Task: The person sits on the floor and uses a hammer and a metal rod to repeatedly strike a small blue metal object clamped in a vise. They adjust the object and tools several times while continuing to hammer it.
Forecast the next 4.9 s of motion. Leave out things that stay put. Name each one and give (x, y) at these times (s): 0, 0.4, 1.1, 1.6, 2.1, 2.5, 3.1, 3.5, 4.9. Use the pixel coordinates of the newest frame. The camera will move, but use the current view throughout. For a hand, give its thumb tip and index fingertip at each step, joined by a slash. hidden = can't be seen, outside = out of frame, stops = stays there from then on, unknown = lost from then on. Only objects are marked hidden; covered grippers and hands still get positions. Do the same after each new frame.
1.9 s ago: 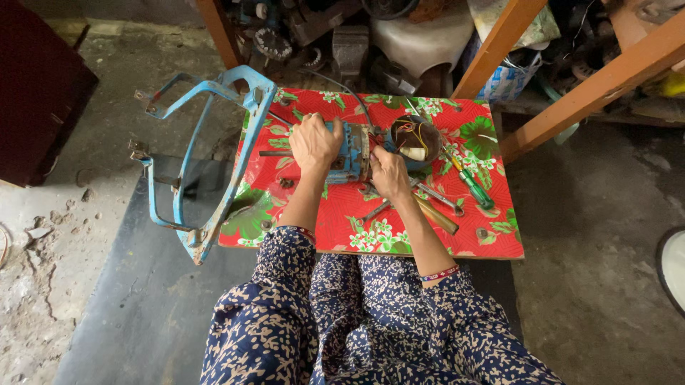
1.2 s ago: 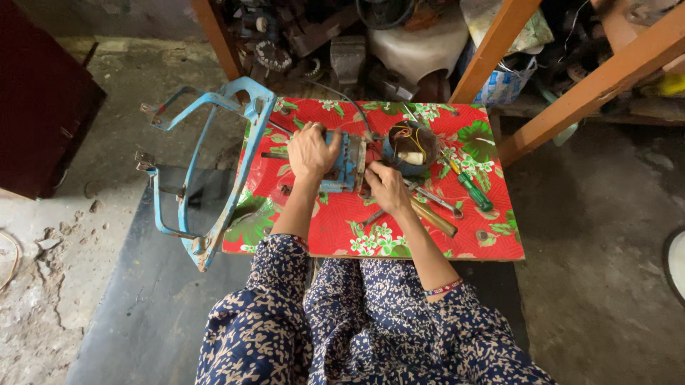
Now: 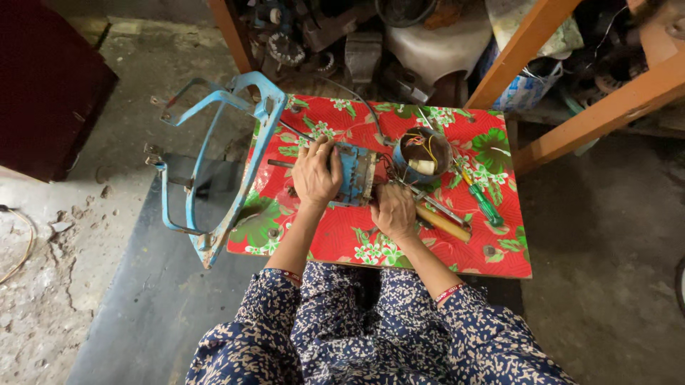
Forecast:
left hand: (334, 150)/(333, 142) (333, 151)/(332, 142) (334, 147)/(331, 137) (335, 145)/(326, 126) (362, 142)/(333, 142) (372, 155)/(334, 148) (346, 138)/(335, 143) (345, 140)/(336, 145) (341, 142)/(334, 144)
right hand: (371, 202)/(378, 193) (370, 203)/(379, 196) (372, 201)/(380, 194) (371, 200)/(380, 192) (370, 198)/(379, 195) (372, 201)/(380, 196) (400, 154)/(408, 144) (386, 155)/(387, 173) (379, 156)/(381, 167)

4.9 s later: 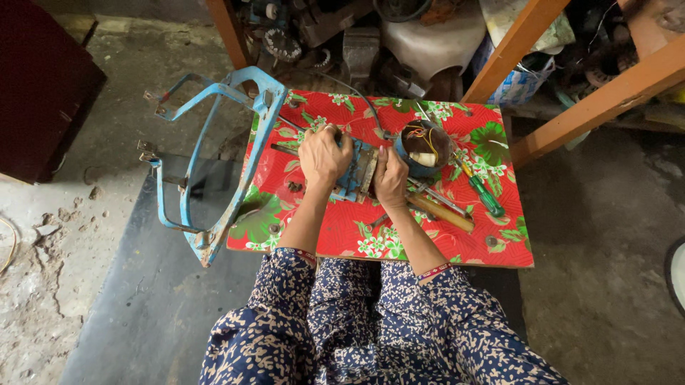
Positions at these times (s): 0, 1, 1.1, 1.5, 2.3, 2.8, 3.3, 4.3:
hammer with wooden handle: (431, 207) (431, 207) (431, 207) (431, 207) (431, 206) (409, 200) (400, 196) (406, 205)
left hand: (345, 134)/(336, 137) (345, 134)/(337, 135) (345, 133)/(337, 136) (344, 133)/(336, 136) (344, 135)/(334, 136) (343, 133)/(334, 135) (343, 134)/(333, 133) (342, 120)/(332, 129)
right hand: (382, 149)/(383, 160) (383, 150)/(384, 160) (383, 149)/(384, 159) (385, 143)/(382, 154) (419, 207)/(430, 195) (416, 196)/(405, 203) (407, 187)/(394, 194) (410, 199)/(398, 208)

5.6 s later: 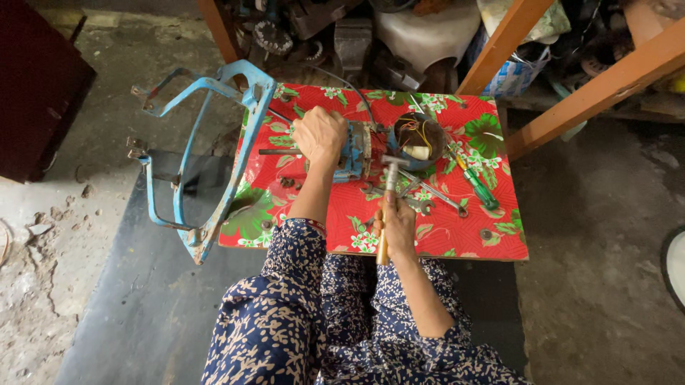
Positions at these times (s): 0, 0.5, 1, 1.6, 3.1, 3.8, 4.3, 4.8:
hammer with wooden handle: (389, 203) (394, 189) (387, 178) (390, 178) (411, 198) (382, 203) (406, 200) (409, 187)
right hand: (389, 194)/(381, 204) (391, 184)/(384, 192) (380, 176)/(378, 180) (383, 179)/(379, 179) (407, 200)/(411, 197) (384, 196)/(377, 198) (398, 207)/(404, 198) (406, 177)/(411, 172)

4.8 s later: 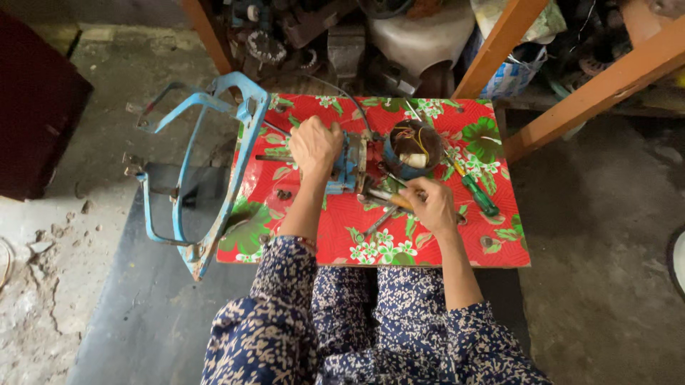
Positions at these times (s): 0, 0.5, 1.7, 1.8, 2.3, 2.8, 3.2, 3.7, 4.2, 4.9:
left hand: (333, 123)/(319, 133) (331, 123)/(318, 134) (352, 133)/(318, 138) (349, 136)/(319, 139) (346, 148)/(325, 141) (336, 142)/(313, 141) stops
right hand: (402, 189)/(407, 184) (407, 176)/(410, 164) (361, 190)/(367, 186) (361, 186)/(370, 176) (374, 173)/(384, 151) (399, 152)/(405, 141) (387, 134)/(391, 123) (365, 162)/(367, 152) (390, 168)/(382, 153) (402, 158)/(391, 149)

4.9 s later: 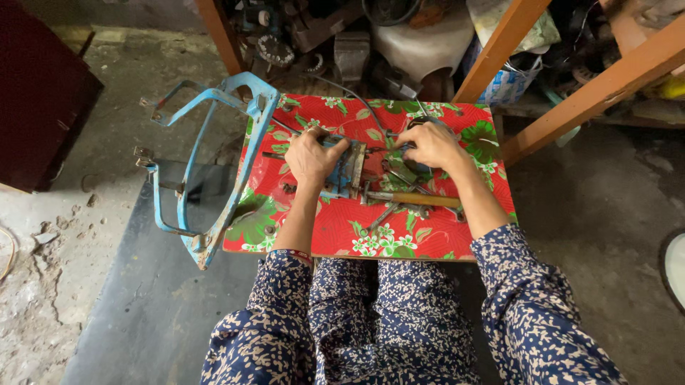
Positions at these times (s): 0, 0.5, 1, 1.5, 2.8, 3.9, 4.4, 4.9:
right hand: (406, 156)/(396, 146) (379, 175)/(376, 177) (389, 151)/(393, 143) (390, 144)/(385, 136) (396, 111)/(385, 124) (391, 143)/(399, 136) (400, 97)/(414, 118) (416, 104)/(426, 104)

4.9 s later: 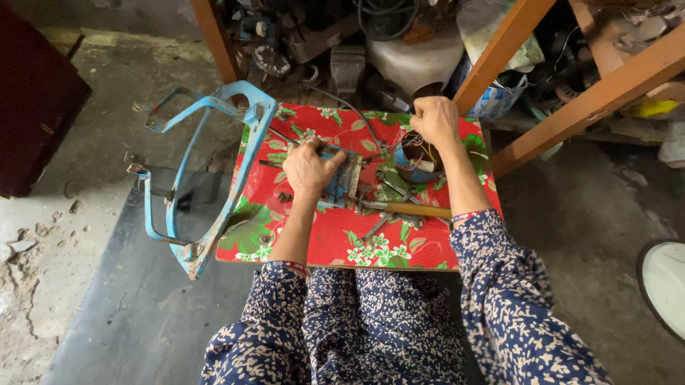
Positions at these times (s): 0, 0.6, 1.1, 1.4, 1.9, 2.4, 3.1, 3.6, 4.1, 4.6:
hammer with wooden handle: (404, 209) (404, 209) (404, 209) (404, 209) (404, 209) (404, 209) (404, 209) (409, 212) (412, 213) (378, 214)
left hand: (343, 152)/(324, 146) (345, 154)/(325, 148) (344, 146)/(322, 144) (344, 148)/(321, 145) (346, 149)/(323, 143) (347, 149)/(324, 141) (344, 143)/(324, 139) (364, 205)/(300, 172) stops
right hand: (412, 117)/(421, 117) (369, 172)/(369, 180) (375, 157)/(369, 154) (379, 156)/(373, 160) (368, 149)/(366, 148) (367, 147)/(363, 138) (378, 205)/(391, 204) (378, 203)/(392, 202) (392, 207)/(404, 203) (378, 201)/(371, 203)

